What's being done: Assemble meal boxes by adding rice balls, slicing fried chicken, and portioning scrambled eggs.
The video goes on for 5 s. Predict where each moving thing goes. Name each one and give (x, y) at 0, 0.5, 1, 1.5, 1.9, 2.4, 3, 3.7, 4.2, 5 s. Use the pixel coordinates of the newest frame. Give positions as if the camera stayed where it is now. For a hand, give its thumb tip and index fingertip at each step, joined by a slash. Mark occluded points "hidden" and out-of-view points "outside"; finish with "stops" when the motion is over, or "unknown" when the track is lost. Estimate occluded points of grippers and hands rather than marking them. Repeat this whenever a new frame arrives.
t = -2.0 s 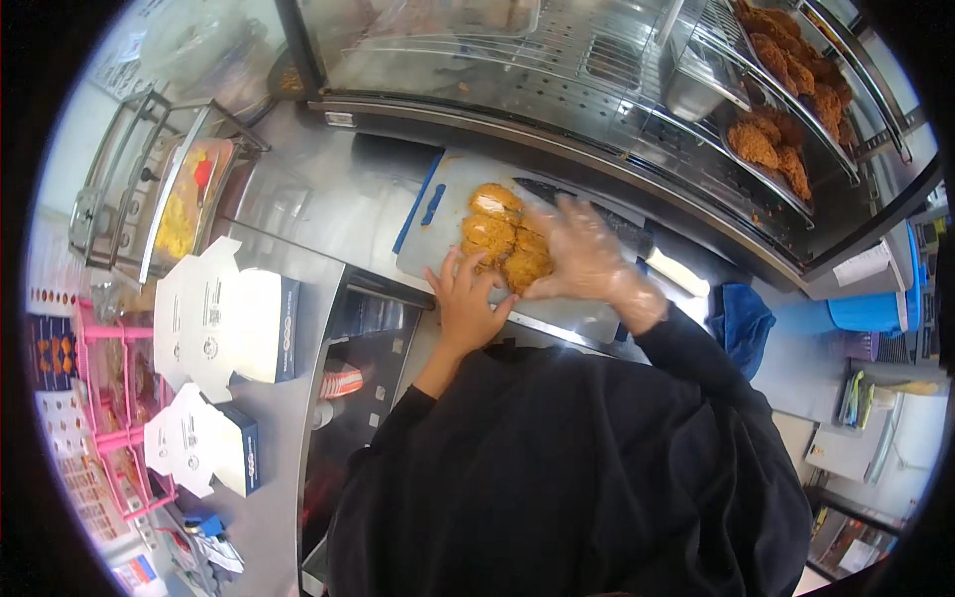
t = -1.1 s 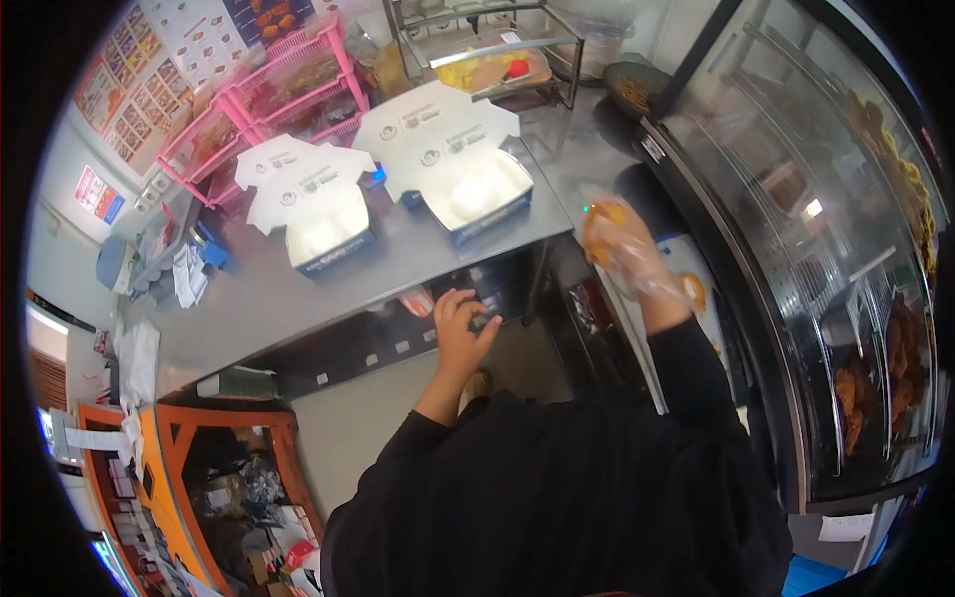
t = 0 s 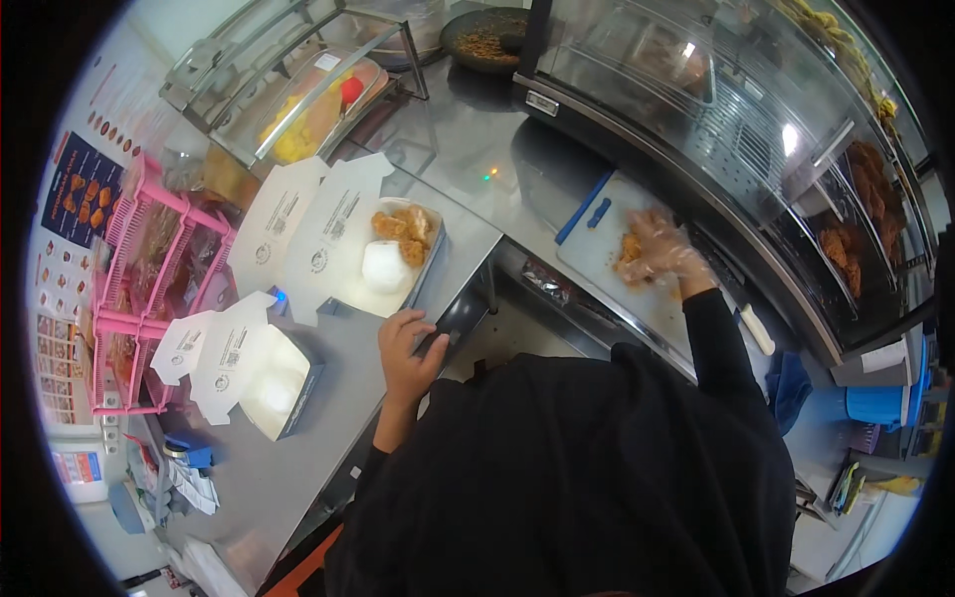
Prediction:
sliced fried chicken fillet: (631, 249) (644, 267) (663, 237) (276, 340) (288, 368) stops
fried chicken fillet: hidden hidden hidden hidden hidden hidden hidden (740, 289) (696, 275) (696, 275)
left hand: (443, 334)/(429, 325) (407, 346)/(392, 346) (265, 396)/(255, 400) (238, 414)/(229, 418) (244, 421)/(240, 427) (415, 344)/(408, 339) (577, 304)/(554, 280) (589, 274)/(576, 243) (568, 275)/(549, 248) (570, 277)/(553, 248)
right hand: (633, 271)/(637, 201) (625, 270)/(626, 252) (652, 220)/(651, 212) (273, 355)/(272, 333) (284, 356)/(286, 341) (815, 248)/(817, 240) (848, 88)/(856, 84) (756, 288)/(734, 258) (898, 161)/(897, 154) (904, 141)/(905, 133)

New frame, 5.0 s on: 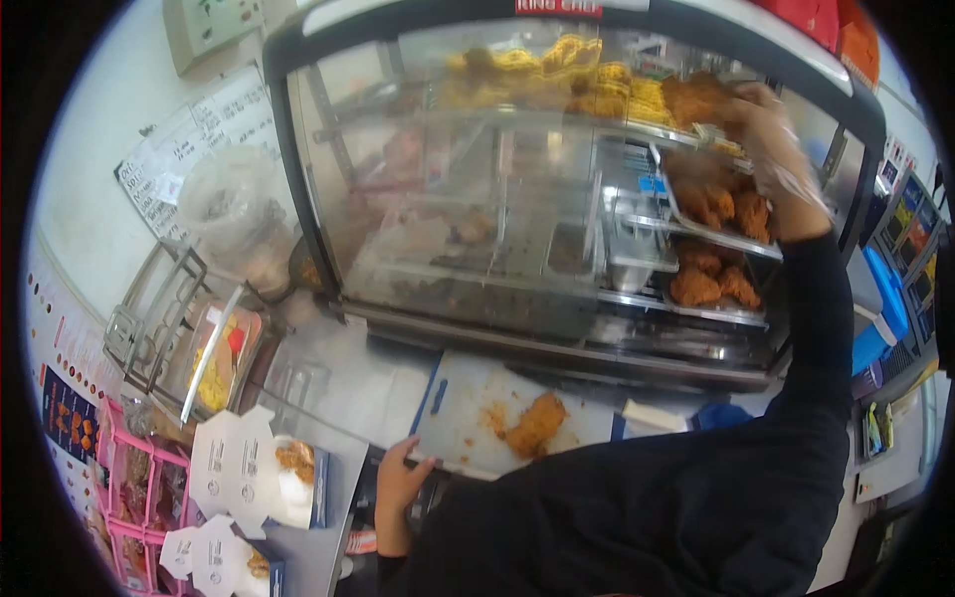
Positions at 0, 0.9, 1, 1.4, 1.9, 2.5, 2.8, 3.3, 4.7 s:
fried chicken fillet: (698, 101) (562, 432) stops
white-handled kitchen knife: (609, 406) (609, 406) (595, 388) (619, 415) (573, 442) (582, 424) (579, 412) (573, 430) (558, 469)
left hand: (433, 456)/(415, 435) (489, 434)/(471, 415) (489, 433)/(472, 414) (513, 390)/(502, 369) (535, 398)/(533, 378) (544, 385)/(544, 371) (537, 374)/(537, 363) (536, 385)/(539, 365) (522, 423)/(520, 392)
right hand: (730, 100)/(730, 86) (594, 418)/(581, 398) (622, 405)/(611, 390) (629, 419)/(630, 407) (587, 453)/(597, 450) (604, 431)/(613, 430) (602, 423)/(610, 421) (599, 437)/(601, 433) (592, 477)/(588, 470)

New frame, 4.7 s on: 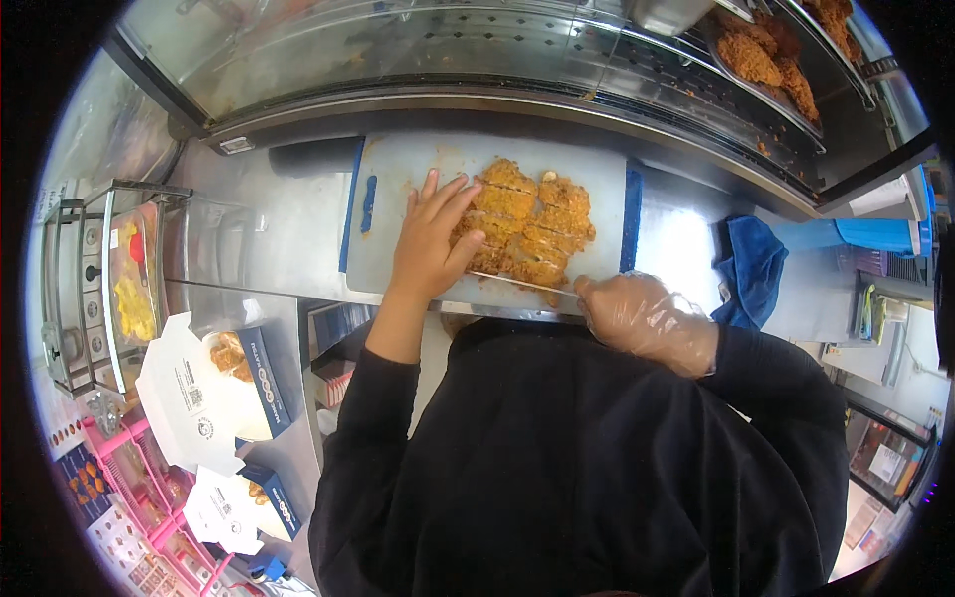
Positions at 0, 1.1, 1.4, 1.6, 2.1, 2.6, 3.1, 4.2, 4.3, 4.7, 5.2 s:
fried chicken fillet: (495, 213) (495, 213) (495, 213) (495, 213) (495, 213) (495, 213) (495, 213) (495, 213) (495, 213) (495, 213) (484, 196)
fried chicken fillet: (551, 233) (551, 233) (551, 233) (551, 233) (541, 245) (549, 210) (572, 198) (200, 368) (200, 376) stops
white-handled kitchen knife: (549, 290) (538, 258) (545, 254) (597, 218) (648, 242) stops
large paper meal box: (245, 385) (245, 385) (245, 385) (245, 385) (245, 385) (245, 385) (239, 397) (252, 428) (254, 427) (238, 411) (238, 411)
left hand: (487, 230)/(478, 183) (476, 194)/(471, 158) (464, 185)/(453, 148) (404, 208)/(390, 173) (383, 270)/(380, 251) (370, 343)/(360, 329) (285, 426)/(274, 419) (276, 426)/(272, 416) (276, 425)/(271, 415) (214, 472)/(188, 478) (235, 490)/(225, 488)
right hand: (598, 301)/(589, 288) (571, 271)/(578, 266) (583, 263)/(584, 257) (644, 240)/(655, 231) (540, 263)/(557, 170) (540, 215)/(534, 173) (562, 190)/(574, 184) (193, 344)/(188, 337) (179, 340)/(170, 332) (338, 163)/(357, 110) (480, 220)/(477, 160)

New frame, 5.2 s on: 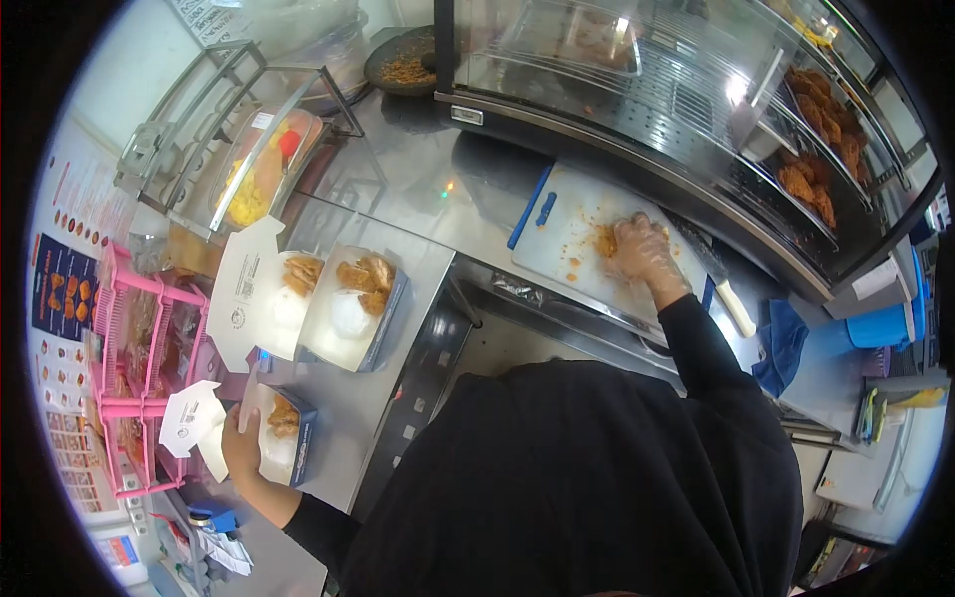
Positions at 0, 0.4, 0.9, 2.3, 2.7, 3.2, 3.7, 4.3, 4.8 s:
fried chicken fillet: (618, 239) (654, 222) (287, 421) (229, 431) stops
large paper meal box: (355, 309) (355, 309) (355, 309) (355, 309) (355, 309) (355, 309) (355, 309) (312, 384) (330, 406)
small paper meal box: (282, 436) (278, 432) (275, 448) (251, 453) stops
sliding glass warmer door: hidden hidden hidden (621, 10) (640, 20) (757, 101) (763, 131) hidden hidden
left hand: (254, 407)/(237, 403) (259, 440)/(236, 431) (242, 463)/(236, 450) (234, 435)/(211, 440) (393, 304)/(370, 287) (449, 306)/(424, 289) (324, 345)/(294, 321) (282, 416)/(270, 403) (293, 456)/(281, 454)
right hand: (609, 255)/(616, 214) (640, 215)/(647, 201) (279, 408)/(266, 381) (749, 91)/(767, 86) (764, 103)/(771, 101) (860, 201)/(870, 201) (775, 128)/(781, 114) (287, 155)/(285, 146) (284, 160)/(286, 155)

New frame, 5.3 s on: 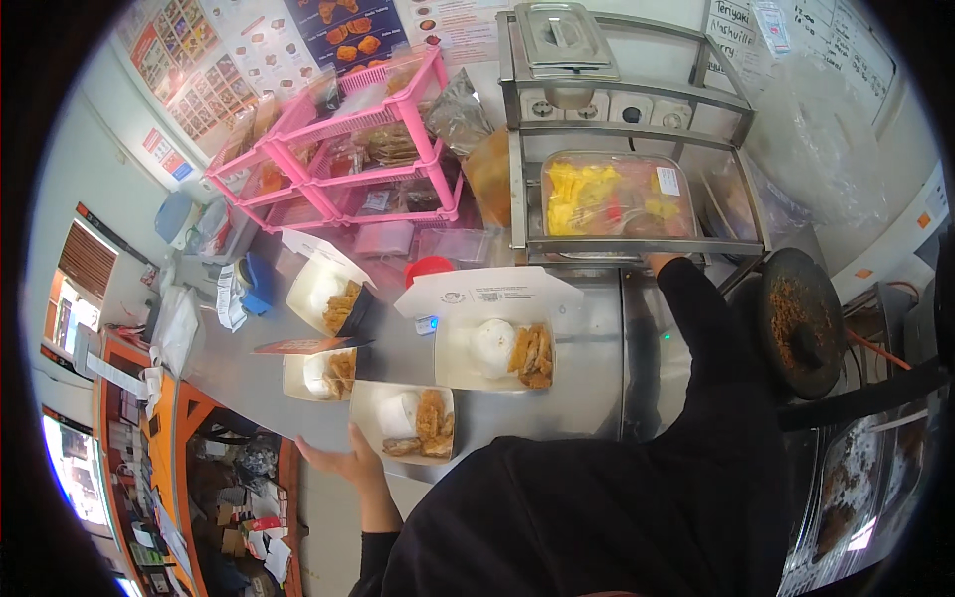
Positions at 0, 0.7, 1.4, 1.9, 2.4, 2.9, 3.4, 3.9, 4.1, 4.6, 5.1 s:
container of scrambled eggs: (616, 200) (617, 204) (641, 293) (629, 389) (633, 395) stops
small red portion cup: (664, 237) (664, 237) (643, 335) (602, 422) (612, 406) (622, 341) (590, 372) (643, 412) (639, 414) (629, 420) (641, 439)
left hand: (351, 420)/(298, 429) (391, 463)/(365, 461) (421, 441)/(412, 434) (577, 448)/(566, 395) (588, 442)/(579, 394) (586, 422)/(593, 407) stops
right hand: (629, 231)/(633, 223) (644, 220)/(656, 198) (642, 335)/(648, 290) (607, 422)/(619, 391) (613, 420)/(615, 389) (614, 349)/(623, 323) (594, 389)/(594, 355) (633, 441)/(630, 421) (627, 418)/(635, 409) (612, 436)/(625, 414) (631, 451)/(638, 420)

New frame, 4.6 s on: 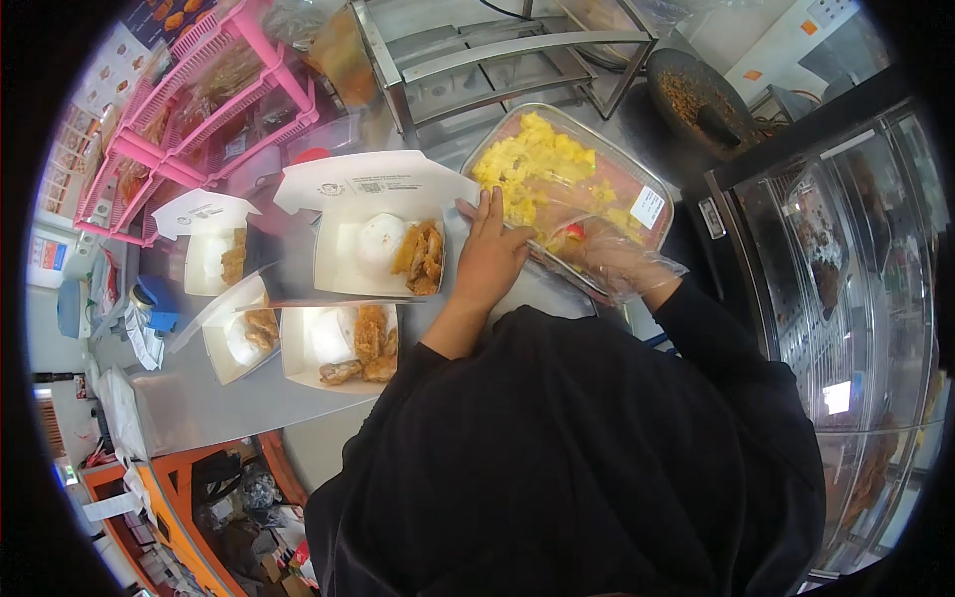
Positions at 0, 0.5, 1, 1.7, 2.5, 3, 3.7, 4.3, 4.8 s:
large paper meal box: (340, 346) (340, 346) (340, 346) (370, 297) (338, 340) stops
small red portion cup: (573, 231) (595, 241) (598, 249) (307, 321) (627, 210) (565, 234) (563, 150) (596, 236) (595, 238)
left hand: (525, 246)/(532, 230) (529, 245)/(534, 225) (430, 348)/(430, 331) (308, 346)/(302, 331) (421, 360)/(414, 341) (559, 261)/(560, 241) (566, 259)/(554, 249) (560, 246)/(544, 241) (562, 245)/(547, 242)
right hand: (564, 250)/(565, 227) (592, 253)/(584, 221) (604, 235)/(587, 216) (311, 347)/(286, 310) (601, 238)/(604, 200) (572, 237)/(569, 217) (559, 181)/(553, 156) (596, 234)/(597, 222) (595, 245)/(591, 233)

